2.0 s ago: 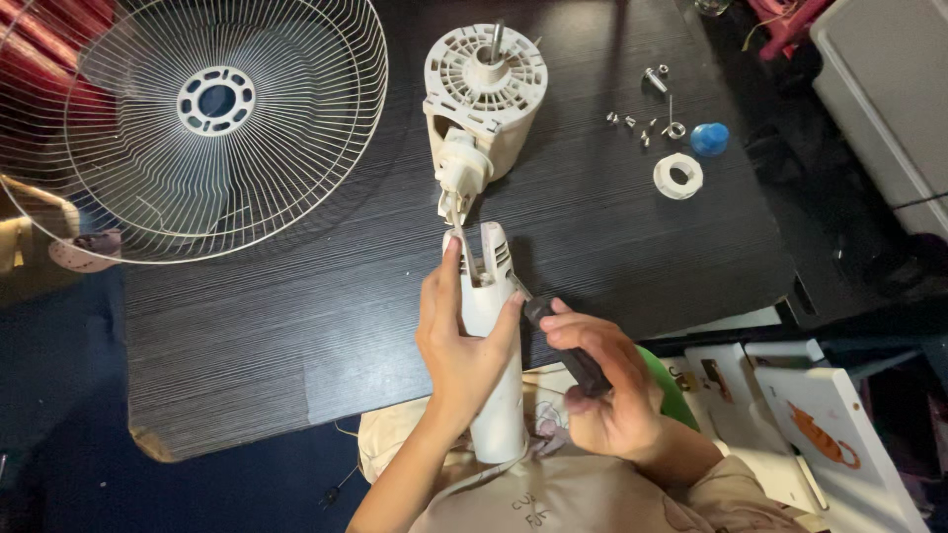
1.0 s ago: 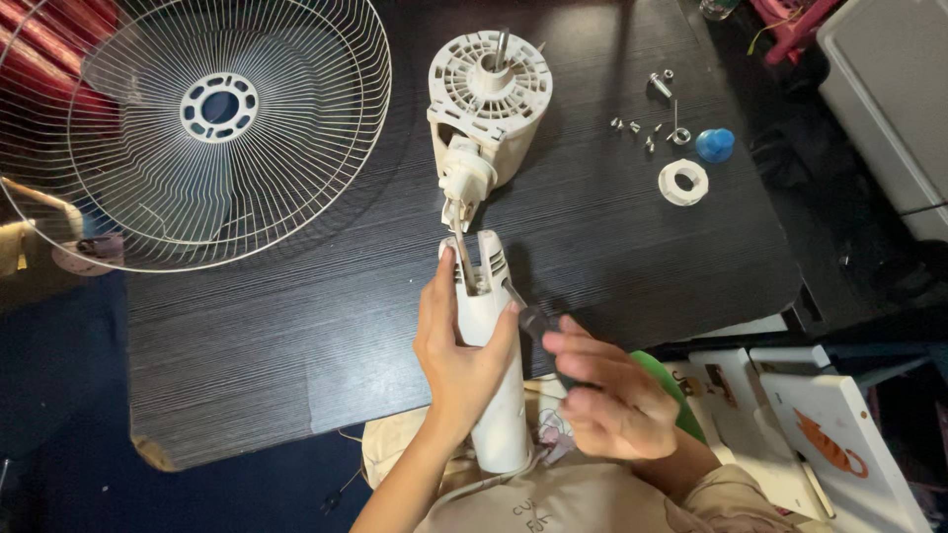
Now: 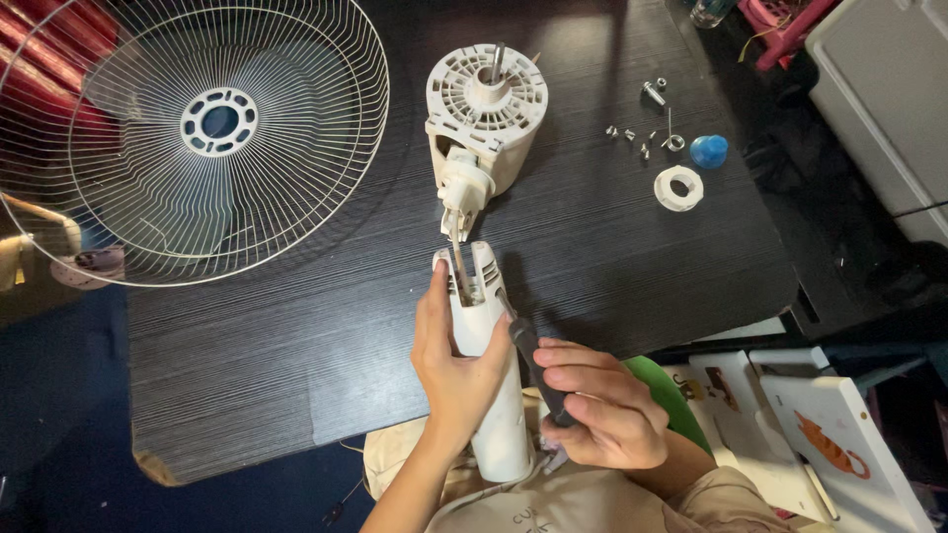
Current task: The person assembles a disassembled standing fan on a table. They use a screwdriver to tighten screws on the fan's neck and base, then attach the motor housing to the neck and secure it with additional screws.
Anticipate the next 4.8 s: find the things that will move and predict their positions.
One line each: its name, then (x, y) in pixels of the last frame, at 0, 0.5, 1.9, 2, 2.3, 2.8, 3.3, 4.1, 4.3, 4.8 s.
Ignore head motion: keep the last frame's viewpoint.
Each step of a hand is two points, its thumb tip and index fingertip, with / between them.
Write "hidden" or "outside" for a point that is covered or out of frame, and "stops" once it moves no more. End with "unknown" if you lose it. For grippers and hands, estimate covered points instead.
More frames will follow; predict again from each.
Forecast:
black-handled screwdriver: (536, 363) (550, 361) (549, 359) (548, 358) (542, 351) (538, 349) (539, 345) (542, 338) (532, 345) (529, 335)
left hand: (501, 318)/(439, 261) (505, 317)/(440, 261) (497, 312)/(428, 255) (499, 314)/(431, 254) (499, 313)/(433, 254) (500, 310)/(430, 256) (508, 311)/(405, 262) (508, 313)/(429, 258) stops
right hand: (541, 433)/(574, 393) (549, 425)/(607, 392) (526, 428)/(589, 370) (521, 429)/(575, 371) (565, 433)/(552, 377) (538, 408)/(565, 355) (533, 412)/(572, 377) (560, 364)/(568, 338) (529, 372)/(550, 357) (548, 365)/(545, 360)

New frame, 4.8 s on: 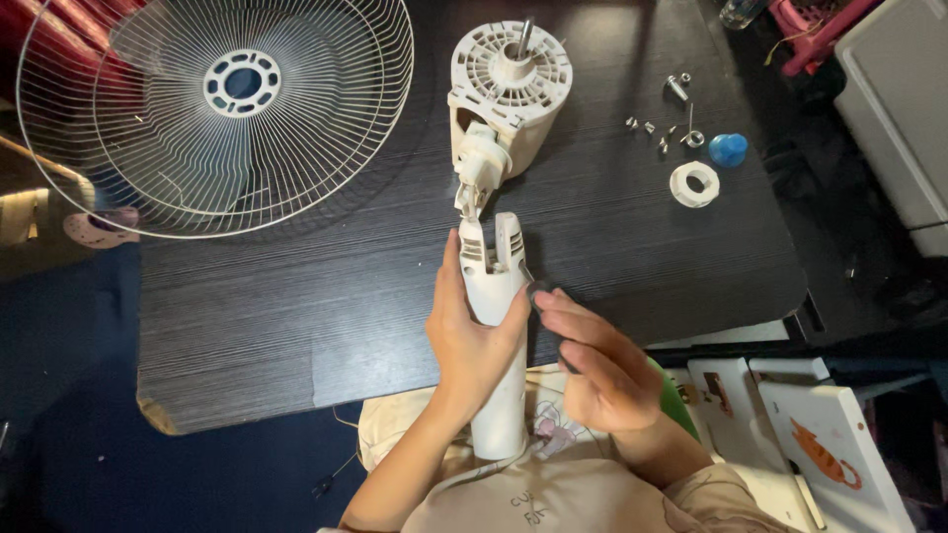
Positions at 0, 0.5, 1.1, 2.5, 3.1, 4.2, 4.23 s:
black-handled screwdriver: (552, 315) (560, 315) (570, 328) (666, 110) (649, 116) (538, 291) (539, 290)
small silver screw: (649, 127) (649, 127) (649, 127) hidden (614, 117) (484, 280) (484, 280)
left hand: (524, 289)/(449, 229) (524, 291)/(448, 229) (529, 289)/(450, 229) (525, 290)/(447, 230) (532, 286)/(452, 224) (481, 285)/(481, 286) (481, 286)/(481, 285)
right hand: (568, 346)/(568, 340) (546, 365)/(567, 348) (560, 361)/(599, 348) (654, 123)/(657, 119) (615, 120)/(620, 109) (501, 290)/(494, 275) (500, 290)/(494, 275)

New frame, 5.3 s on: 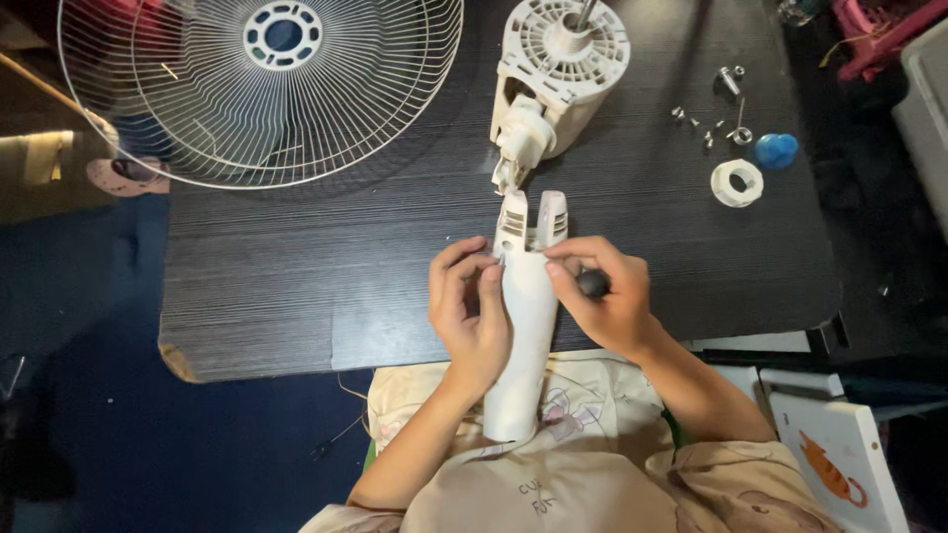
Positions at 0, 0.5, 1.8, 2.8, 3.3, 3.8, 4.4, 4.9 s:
black-handled screwdriver: (592, 283) (594, 283) (618, 309) (590, 298) (563, 312) (561, 310) (569, 303) (568, 305)
left hand: (494, 265)/(494, 260) (500, 249)/(496, 245) (563, 271)/(501, 194) (565, 284)/(500, 207) (547, 293)/(518, 212) (558, 292)/(517, 212) (552, 295)/(511, 212) (549, 298)/(513, 212)
right hand: (551, 265)/(551, 250) (553, 267)/(555, 256) (620, 328)/(663, 320) (579, 331)/(619, 298) (546, 365)/(568, 358) (535, 364)/(579, 337) (550, 347)/(565, 339) (539, 342)/(558, 336)

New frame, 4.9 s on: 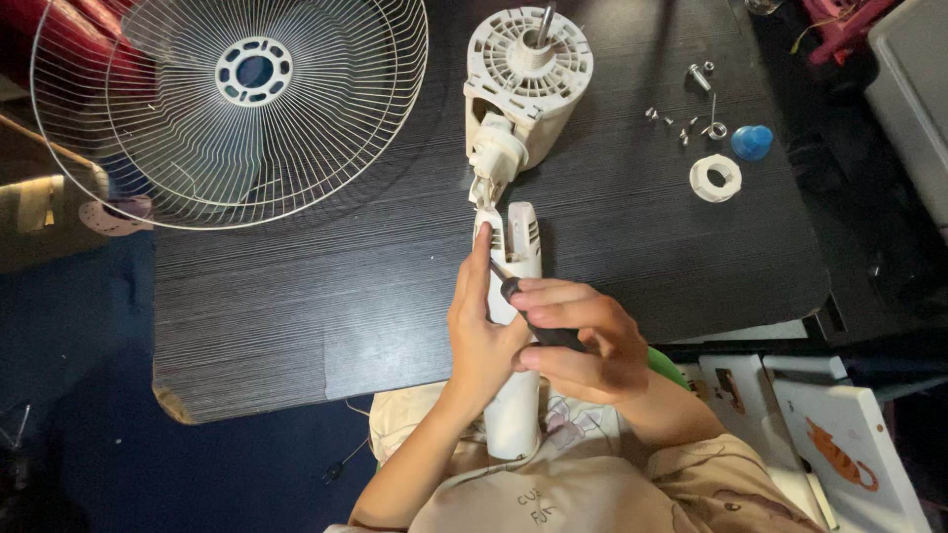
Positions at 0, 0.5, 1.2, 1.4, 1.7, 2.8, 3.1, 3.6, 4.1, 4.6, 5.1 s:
black-handled screwdriver: (538, 314) (532, 313) (521, 320) (526, 320) (533, 318) (527, 316) (533, 317) (527, 317) (513, 317) (517, 329) (529, 348)
left hand: (528, 305)/(483, 224) (528, 297)/(481, 224) (533, 298)/(481, 226) (530, 300)/(479, 225) (530, 302)/(481, 227) (543, 301)/(482, 224) (533, 300)/(482, 225) (542, 302)/(481, 226) (540, 301)/(484, 233) (518, 293)/(481, 230) (541, 296)/(463, 231)
right hand: (514, 353)/(529, 346) (518, 364)/(526, 349) (528, 367)/(534, 335) (508, 373)/(546, 333) (515, 379)/(535, 348) (513, 346)/(540, 324) (526, 341)/(521, 339) (517, 339)/(543, 327) (519, 358)/(516, 349) (516, 338)/(525, 340) (533, 427)/(573, 409)

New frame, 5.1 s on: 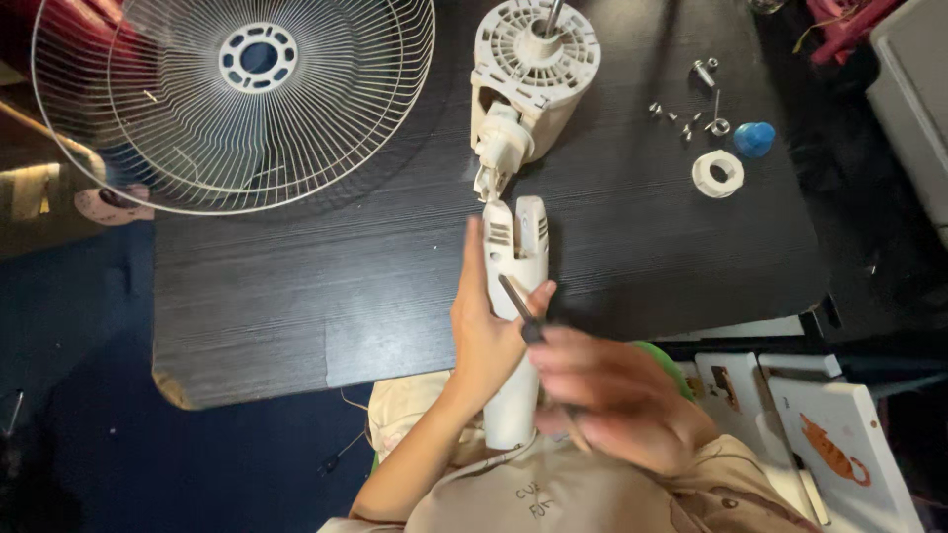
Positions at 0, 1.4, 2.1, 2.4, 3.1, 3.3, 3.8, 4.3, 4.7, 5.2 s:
white plastic fan neck column: (514, 323) (504, 300) stops
black-handled screwdriver: (538, 338) (702, 120) (660, 252) (590, 353) (580, 358) (577, 357) (583, 356) (635, 395) (600, 389) (601, 394)
small silver screw: (696, 117) hidden (609, 229) (538, 343) (532, 355) (532, 356) stops
left hand: (548, 285)/(470, 218) (519, 309)/(505, 293) (509, 307)/(502, 291) (509, 309)/(503, 297) (514, 309)/(505, 299) stops
right hand: (539, 417)/(583, 401) (691, 118)/(699, 112) (621, 237)/(623, 230) (553, 350)/(551, 339) (542, 362)/(543, 351) (542, 363)/(543, 355) (551, 363)/(554, 356) (741, 424)/(678, 422) (686, 429)/(633, 422) (682, 434)/(631, 425)

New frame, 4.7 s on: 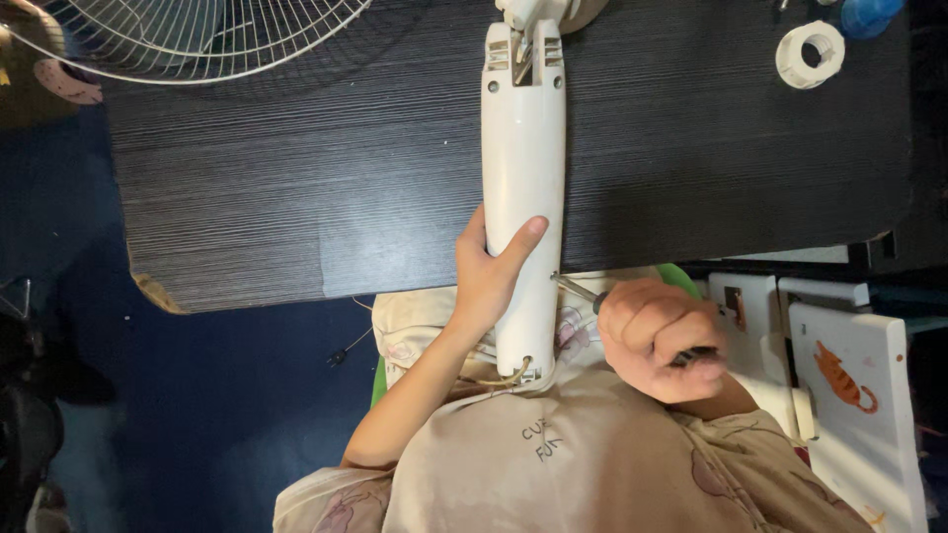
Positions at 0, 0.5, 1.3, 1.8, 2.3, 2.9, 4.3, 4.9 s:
black-handled screwdriver: (630, 318) (629, 323) (628, 323) (625, 325) (623, 319) (618, 319) (583, 372) (590, 363)
right hand: (728, 375)/(661, 356) (720, 379)/(658, 358) (719, 379)/(656, 358) (704, 388)/(649, 358) (701, 379)/(643, 352) (695, 388)/(635, 352) (606, 487)/(590, 421) (617, 469)/(604, 411)

